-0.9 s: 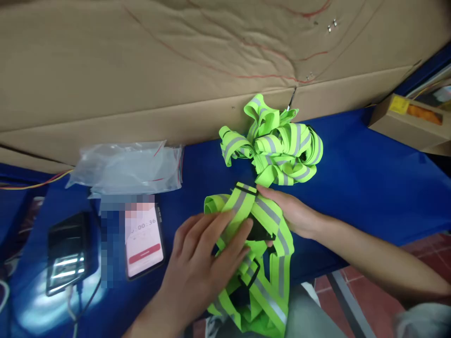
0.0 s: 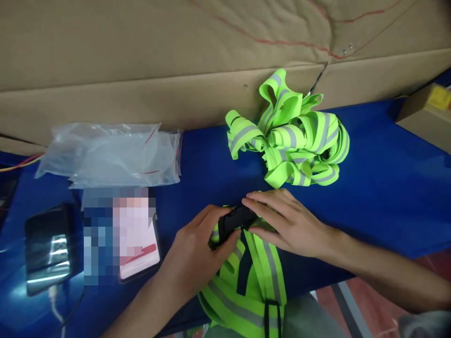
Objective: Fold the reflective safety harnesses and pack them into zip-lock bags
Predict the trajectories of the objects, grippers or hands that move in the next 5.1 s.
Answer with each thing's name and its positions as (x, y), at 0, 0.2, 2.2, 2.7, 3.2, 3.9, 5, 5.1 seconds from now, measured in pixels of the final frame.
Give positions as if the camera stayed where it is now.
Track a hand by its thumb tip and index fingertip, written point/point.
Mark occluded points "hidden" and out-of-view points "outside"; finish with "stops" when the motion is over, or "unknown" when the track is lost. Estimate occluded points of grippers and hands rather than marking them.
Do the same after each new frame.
neon green reflective harness with black buckle: (247, 268) (245, 269) hidden hidden (280, 278) (271, 292) hidden hidden
right hand: (252, 234)/(243, 203) (246, 244)/(240, 202) unknown

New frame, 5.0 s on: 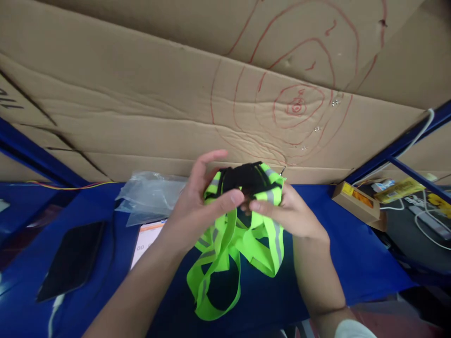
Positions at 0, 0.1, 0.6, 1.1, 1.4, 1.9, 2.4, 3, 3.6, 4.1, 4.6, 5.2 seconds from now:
neon green reflective harness with black buckle: (236, 225) (237, 224) (229, 247) (239, 237) (240, 236) (243, 239) (237, 230) (227, 218) (232, 211) (237, 203) (230, 208) (237, 205)
left hand: (245, 190)/(230, 159) (255, 206)/(241, 172) (250, 240)/(247, 218) (257, 203)/(254, 188) (258, 209)/(254, 184) (263, 210)/(262, 205) (258, 215)/(269, 210) (249, 195)/(253, 202) (243, 194)/(253, 203) (252, 208)/(258, 197) (239, 194)/(248, 187) (249, 213)/(250, 197)
right hand: (246, 209)/(240, 193) (256, 191)/(248, 189) (251, 214)/(248, 203) (255, 199)/(247, 193) (242, 205)/(230, 182) (251, 192)/(254, 169) (264, 182)/(257, 177) (244, 187)/(245, 172) (256, 211)/(240, 173) (246, 190)/(245, 170) (255, 195)/(231, 185) (239, 198)/(239, 182)

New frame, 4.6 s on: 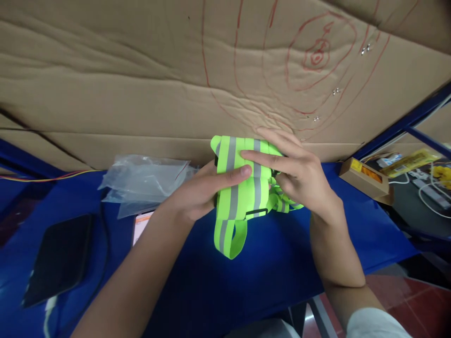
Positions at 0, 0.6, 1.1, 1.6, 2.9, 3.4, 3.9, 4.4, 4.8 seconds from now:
neon green reflective harness with black buckle: (241, 188) (248, 184) (263, 190) (246, 187) (248, 160) (236, 149) (242, 162) (253, 185) (260, 221)
left hand: (254, 168)/(260, 162) (264, 193)/(261, 175) (272, 192)/(278, 184) unknown
right hand: (270, 172)/(241, 159) (251, 176)/(249, 156) (264, 153)/(265, 130) (263, 164)/(240, 155) (261, 164)/(247, 154) (262, 180)/(238, 170) (261, 165)/(245, 147) (247, 192)/(249, 173) (256, 215)/(249, 195)

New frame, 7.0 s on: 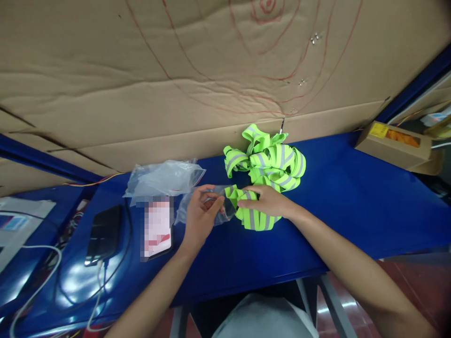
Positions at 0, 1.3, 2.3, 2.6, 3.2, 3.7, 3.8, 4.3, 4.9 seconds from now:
neon green reflective harness with black buckle: (254, 210) (263, 211) (241, 214) (242, 217) (238, 215) (236, 217) (231, 221) (238, 215) (239, 211)
clear zip-lock bag: (204, 205) (210, 205) (202, 210) (201, 208) (198, 207) (198, 207) (196, 209) (221, 227) (223, 221)
left hand: (226, 197)/(214, 188) (246, 226)/(228, 178) (245, 231)/(234, 182) (242, 229)/(238, 195) (241, 226)/(236, 195) (245, 232)/(239, 199) (244, 241)/(238, 194) (233, 213)/(233, 194) (239, 243)/(230, 186)
right hand: (236, 203)/(237, 196) (243, 204)/(243, 203) (234, 207)/(231, 201) (232, 207)/(234, 202) (244, 233)/(226, 210) (241, 227)/(225, 217) (234, 228)/(223, 214) (237, 201)/(237, 196) (237, 209)/(238, 198)

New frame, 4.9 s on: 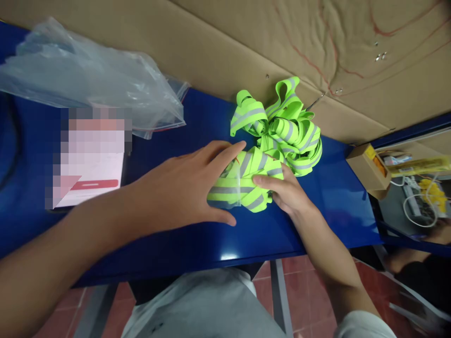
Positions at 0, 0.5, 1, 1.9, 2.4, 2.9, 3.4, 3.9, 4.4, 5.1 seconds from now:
neon green reflective harness with black buckle: (247, 181) (247, 198) (242, 209) (239, 185) (233, 207) (231, 183) (230, 196) (236, 176) (230, 183) (239, 193)
clear zip-lock bag: (222, 188) (222, 195) (210, 206) (215, 196) (215, 216) (213, 197) (217, 206) (220, 191) (220, 194) (229, 198)
left hand: (235, 219)/(246, 145) (256, 220)/(253, 146) (261, 223)/(258, 154) (255, 186)/(252, 157) (256, 203)/(252, 166) (248, 184)/(244, 140) (254, 190)/(246, 146) (249, 176)/(246, 174) (254, 188)/(251, 167) (261, 200)/(251, 157)
right hand: (248, 179)/(243, 165) (245, 216)/(245, 181) (241, 228)/(233, 193) (248, 194)/(249, 157) (239, 200)/(238, 198) (250, 190)/(250, 148) (253, 196)/(249, 175) (259, 171)/(261, 151) (251, 190)/(255, 172) (253, 181)/(256, 185)

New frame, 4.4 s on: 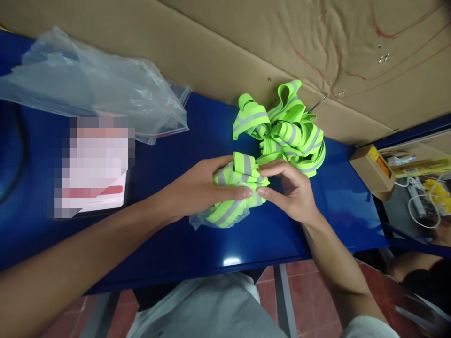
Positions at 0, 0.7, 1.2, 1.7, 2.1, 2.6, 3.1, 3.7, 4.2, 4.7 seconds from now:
neon green reflective harness with black buckle: (235, 188) (244, 198) (252, 203) (242, 199) (240, 194) (236, 183) (235, 192) (215, 223) (221, 219) (221, 218)
clear zip-lock bag: (224, 199) (234, 203) (246, 206) (242, 197) (238, 196) (231, 186) (229, 196) (216, 220) (223, 214) (224, 210)
left hand: (259, 193)/(255, 171) (266, 205)/(255, 161) (266, 220)/(267, 163) (266, 212)/(261, 157) (266, 203)/(256, 155) (257, 179)/(246, 141) (261, 187)/(248, 155) (263, 197)/(257, 163) (264, 188)/(255, 161) (258, 181)/(249, 163)
right hand: (256, 194)/(259, 176) (258, 186)/(261, 190) (259, 187)/(258, 185) (253, 204)/(241, 187) (258, 187)/(250, 187) (261, 184)/(264, 155) (257, 195)/(248, 173) (243, 241)/(254, 226) (252, 217)/(239, 192) (267, 205)/(257, 210)

